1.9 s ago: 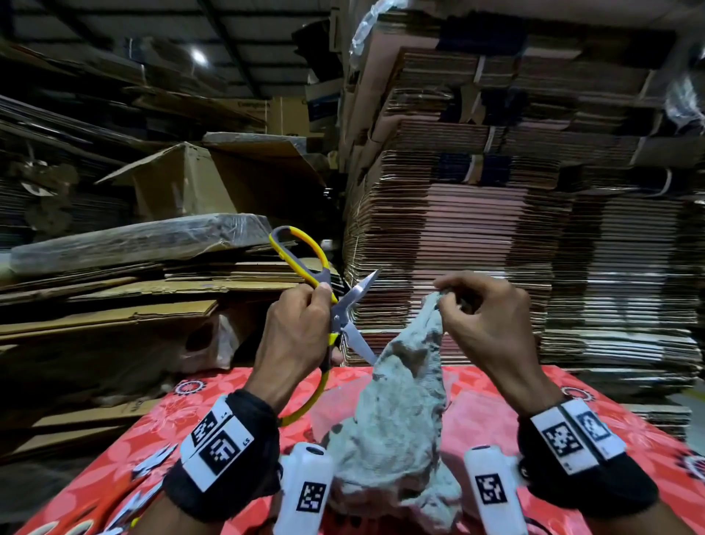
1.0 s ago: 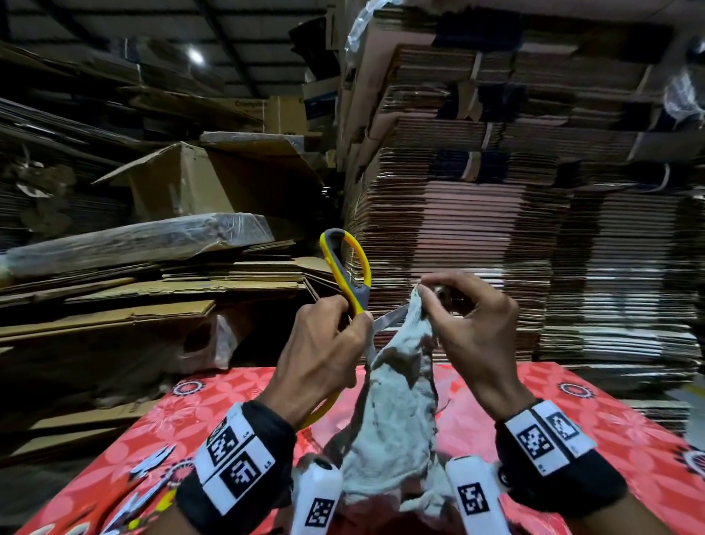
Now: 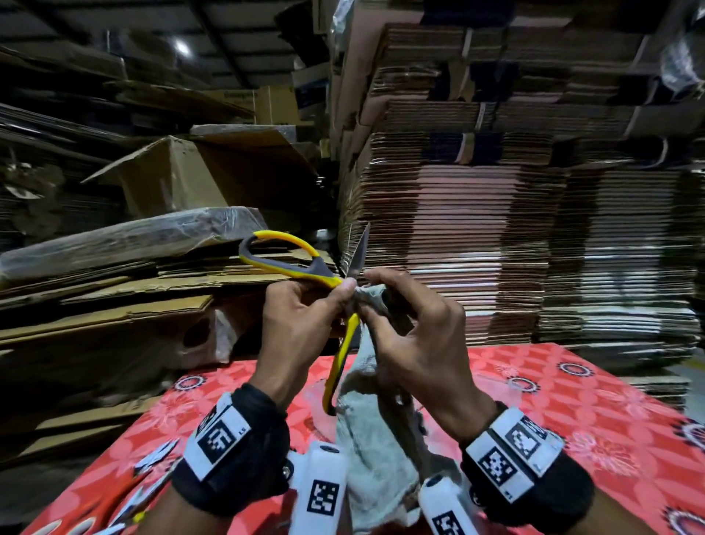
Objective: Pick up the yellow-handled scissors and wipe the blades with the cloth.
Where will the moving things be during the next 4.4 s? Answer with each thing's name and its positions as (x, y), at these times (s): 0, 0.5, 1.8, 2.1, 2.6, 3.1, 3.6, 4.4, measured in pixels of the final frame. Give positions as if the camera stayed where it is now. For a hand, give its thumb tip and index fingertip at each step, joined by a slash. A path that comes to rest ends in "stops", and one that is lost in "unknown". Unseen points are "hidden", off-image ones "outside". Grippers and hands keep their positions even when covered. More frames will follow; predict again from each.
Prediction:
yellow and grey handled scissors: (346, 290) (351, 298) (327, 290) (322, 292) (339, 291) (348, 309) (338, 291) (322, 309)
pale grey-green cloth: (378, 419) (383, 422) (380, 424) (382, 418) (391, 429) (396, 453) (392, 451) (389, 448)
left hand: (347, 282)/(351, 292) (356, 289)/(358, 298) (329, 278)/(333, 288) (320, 280)/(324, 292) (342, 310)/(347, 303) (340, 314)/(341, 299) (328, 300)/(324, 298) (319, 283)/(325, 312)
right hand: (363, 307)/(366, 279) (368, 305)/(375, 290) (374, 310)/(383, 301) (391, 308)/(399, 301) (407, 297)/(394, 307) (358, 335)/(366, 356) (360, 319)/(356, 338) (378, 311)/(357, 329)

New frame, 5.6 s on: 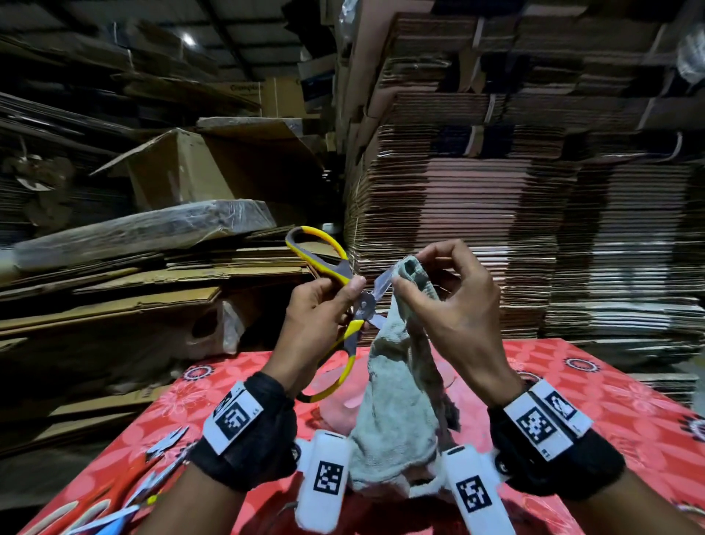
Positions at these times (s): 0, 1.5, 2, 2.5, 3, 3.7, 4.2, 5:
yellow and grey handled scissors: (359, 302) (363, 308) (365, 304) (366, 311) (366, 278) (362, 280) (364, 290) (369, 298)
pale grey-green cloth: (399, 392) (402, 405) (397, 412) (418, 396) (407, 371) (401, 385) (412, 395) (413, 400)
left hand: (358, 281)/(364, 293) (366, 287)/(367, 309) (370, 285)/(373, 300) (368, 287)/(359, 316) (371, 250)/(359, 277) (372, 251)/(365, 274) (367, 264)/(361, 289) (375, 272)/(372, 297)
right hand: (396, 280)/(419, 263) (388, 305)/(390, 289) (394, 321)/(387, 297) (421, 280)/(421, 266) (407, 249)/(412, 236) (393, 262)/(404, 253) (413, 264)/(419, 253) (405, 280)/(409, 265)

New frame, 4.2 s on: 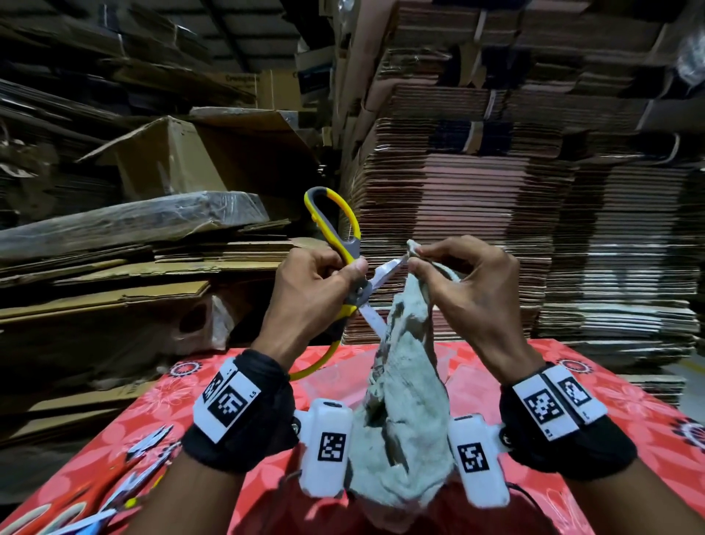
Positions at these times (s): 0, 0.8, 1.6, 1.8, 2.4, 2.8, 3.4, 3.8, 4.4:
yellow and grey handled scissors: (358, 287) (363, 295) (370, 295) (367, 297) (364, 298) (363, 299) (361, 291) (359, 288) (371, 286)
left hand: (362, 260)/(355, 285) (369, 268)/(366, 294) (376, 269)/(368, 298) (375, 267)/(363, 297) (374, 269)/(363, 296) (370, 267)/(356, 295) (372, 262)/(355, 288) (369, 256)/(359, 281) (385, 265)/(379, 292)
right hand: (409, 260)/(416, 250) (400, 277)/(406, 262) (389, 281)/(398, 270) (423, 264)/(429, 254) (412, 270)/(414, 255) (409, 274)/(415, 260) (419, 266)/(421, 250) (407, 276)/(404, 261) (391, 288)/(387, 272)

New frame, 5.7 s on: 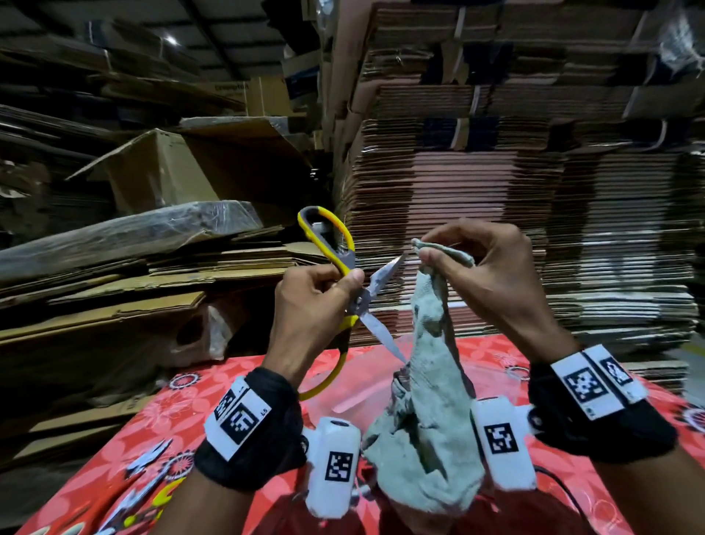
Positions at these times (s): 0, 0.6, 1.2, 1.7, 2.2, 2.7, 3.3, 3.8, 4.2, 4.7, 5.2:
pale grey-green cloth: (430, 397) (418, 402) (410, 407) (403, 410) (425, 393) (422, 405) (421, 401) (414, 417) (409, 420) (415, 421) (412, 425)
left hand: (360, 268)/(352, 298) (369, 269)/(359, 299) (369, 272)/(363, 300) (374, 274)/(376, 292) (358, 264)/(357, 295) (362, 271)/(353, 302) (359, 266)/(353, 299) (359, 265)/(353, 293) (360, 268)/(355, 293) (367, 273)/(354, 303) (365, 272)/(355, 302)
right hand: (422, 254)/(423, 245) (407, 271)/(409, 256) (391, 283)/(397, 275) (386, 281)/(394, 275) (412, 249)/(411, 234) (403, 268)/(403, 254) (412, 261)/(411, 247) (378, 304)/(373, 293) (379, 306)/(376, 297) (385, 306)/(387, 300) (383, 313)/(382, 310)

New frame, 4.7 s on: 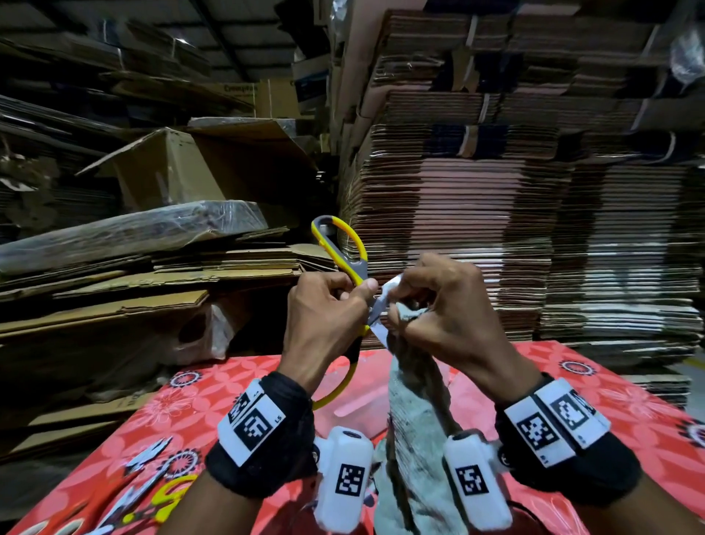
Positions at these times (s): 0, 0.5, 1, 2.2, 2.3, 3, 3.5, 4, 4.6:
yellow and grey handled scissors: (369, 308) (367, 307) (369, 307) (360, 294) (360, 293) (364, 297) (370, 305) stops
pale grey-green cloth: (420, 428) (417, 432) (419, 425) (397, 418) (397, 418) (403, 412) (415, 411) (417, 411) (415, 416)
left hand: (374, 277)/(360, 307) (372, 276)/(362, 306) (379, 275)/(372, 305) (368, 264)/(367, 293) (368, 264)/(369, 291) (371, 268)/(364, 303) (376, 277)/(363, 312) (377, 280)/(373, 314) (377, 273)/(380, 303)
right hand: (392, 310)/(393, 305) (389, 317)/(389, 314) (406, 299)/(397, 292) (382, 282)/(380, 276) (385, 280)/(383, 273) (387, 282)/(385, 273) (414, 270)/(414, 263) (418, 270)/(419, 266) (386, 297)/(395, 290)

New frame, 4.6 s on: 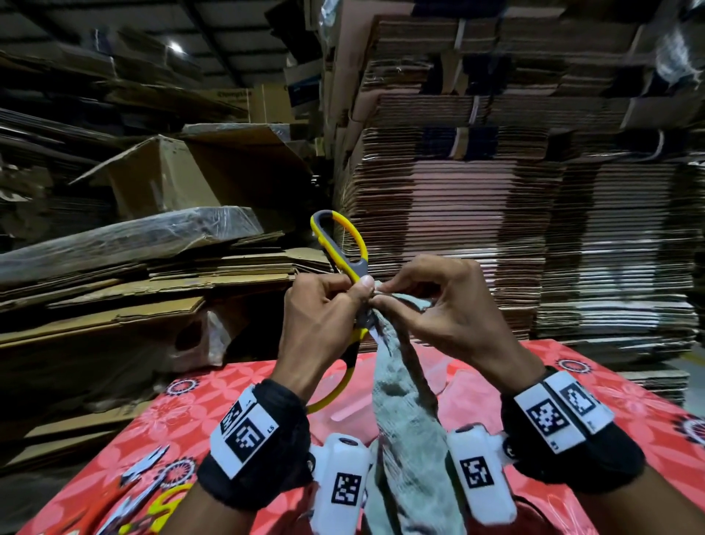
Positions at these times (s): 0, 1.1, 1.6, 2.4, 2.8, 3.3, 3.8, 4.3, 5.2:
pale grey-green cloth: (409, 419) (395, 415) (401, 411) (400, 415) (428, 416) (419, 401) (413, 417) (431, 404) (437, 400)
left hand: (369, 277)/(372, 307) (369, 277)/(359, 315) (368, 280)/(358, 314) (371, 277)/(359, 318) (360, 280)/(351, 311) (350, 274)/(355, 300) (355, 273)/(360, 301) (371, 263)/(366, 301) (378, 285)/(361, 318)
right hand: (378, 300)/(386, 293) (379, 287)/(390, 287) (398, 277)/(409, 277) (381, 286)/(395, 283) (428, 265)/(433, 266) (406, 264)/(405, 250) (369, 308)/(370, 296) (435, 258)/(433, 250) (439, 265)/(430, 258)

